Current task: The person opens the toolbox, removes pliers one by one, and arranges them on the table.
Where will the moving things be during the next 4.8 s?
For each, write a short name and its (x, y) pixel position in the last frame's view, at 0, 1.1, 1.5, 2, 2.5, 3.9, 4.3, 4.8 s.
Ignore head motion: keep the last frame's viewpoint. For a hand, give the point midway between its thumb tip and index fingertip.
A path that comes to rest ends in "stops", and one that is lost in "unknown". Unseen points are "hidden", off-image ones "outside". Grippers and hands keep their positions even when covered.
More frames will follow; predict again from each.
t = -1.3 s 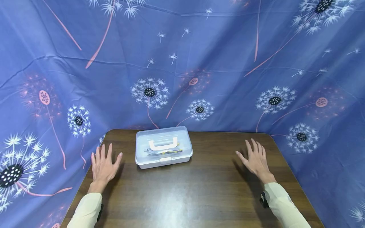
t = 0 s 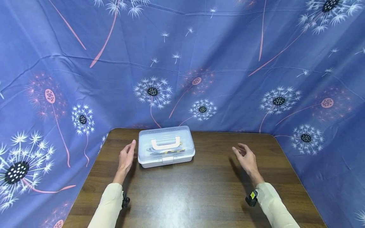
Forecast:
clear and white plastic toolbox: (167, 147) (177, 147) (182, 148) (189, 148) (192, 149) (197, 165) (198, 169) (199, 171)
left hand: (136, 143) (153, 142) (159, 142) (166, 142) (169, 143) (172, 159) (172, 163) (171, 163)
right hand: (240, 147) (229, 145) (221, 144) (218, 143) (221, 144) (229, 161) (231, 165) (236, 170)

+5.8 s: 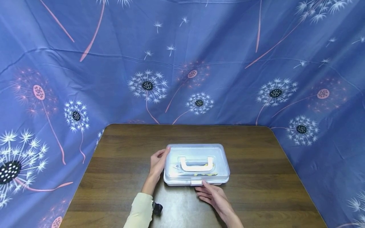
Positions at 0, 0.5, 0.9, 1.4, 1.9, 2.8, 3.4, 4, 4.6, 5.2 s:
clear and white plastic toolbox: (196, 165) (196, 164) (197, 165) (197, 165) (197, 165) (196, 164) (197, 164) (197, 164) (196, 160) (196, 157)
right hand: (205, 186) (201, 185) (202, 188) (203, 197) (201, 192) (229, 177) (232, 174) (233, 162) (233, 142) (230, 133)

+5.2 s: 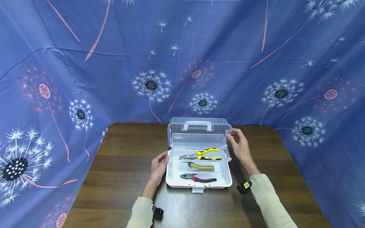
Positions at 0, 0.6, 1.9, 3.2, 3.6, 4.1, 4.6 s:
yellow and black needle-nose pliers: (201, 155) (201, 155) (201, 155) (198, 132) (198, 132) (202, 128) (216, 123)
right hand: (233, 134) (228, 135) (227, 131) (197, 135) (197, 136) (201, 130) (217, 122)

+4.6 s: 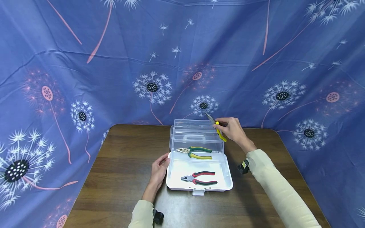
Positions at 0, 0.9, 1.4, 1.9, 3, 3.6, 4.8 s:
yellow and black needle-nose pliers: (217, 125) (240, 140) (242, 155) (241, 163) (243, 167) stops
right hand: (218, 124) (243, 136) (245, 151) (245, 159) (246, 154) (232, 145) (194, 152)

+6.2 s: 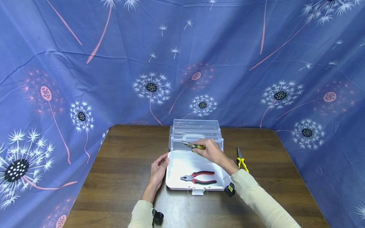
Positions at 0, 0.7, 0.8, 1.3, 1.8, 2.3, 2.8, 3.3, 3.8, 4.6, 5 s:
green and yellow pliers: (196, 147) (220, 146) (223, 147) (244, 153) (258, 160) (256, 164) stops
right hand: (195, 149) (221, 143) (225, 143) (245, 149) (261, 155) (259, 159) (259, 160) (257, 157) (246, 158) (219, 167) (208, 173)

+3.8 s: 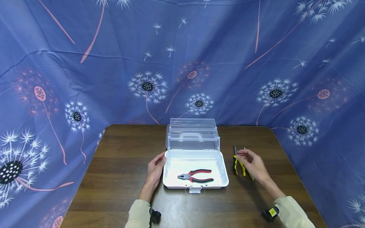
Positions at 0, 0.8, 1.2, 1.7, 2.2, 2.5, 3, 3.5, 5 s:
red and black pliers: (194, 176) (194, 176) (194, 176) (194, 176) (194, 178) (194, 180) (199, 173) (213, 163) (268, 162)
right hand: (242, 155) (215, 165) (205, 172) (198, 177) (195, 181) (195, 183) (198, 175) (214, 162) (272, 158)

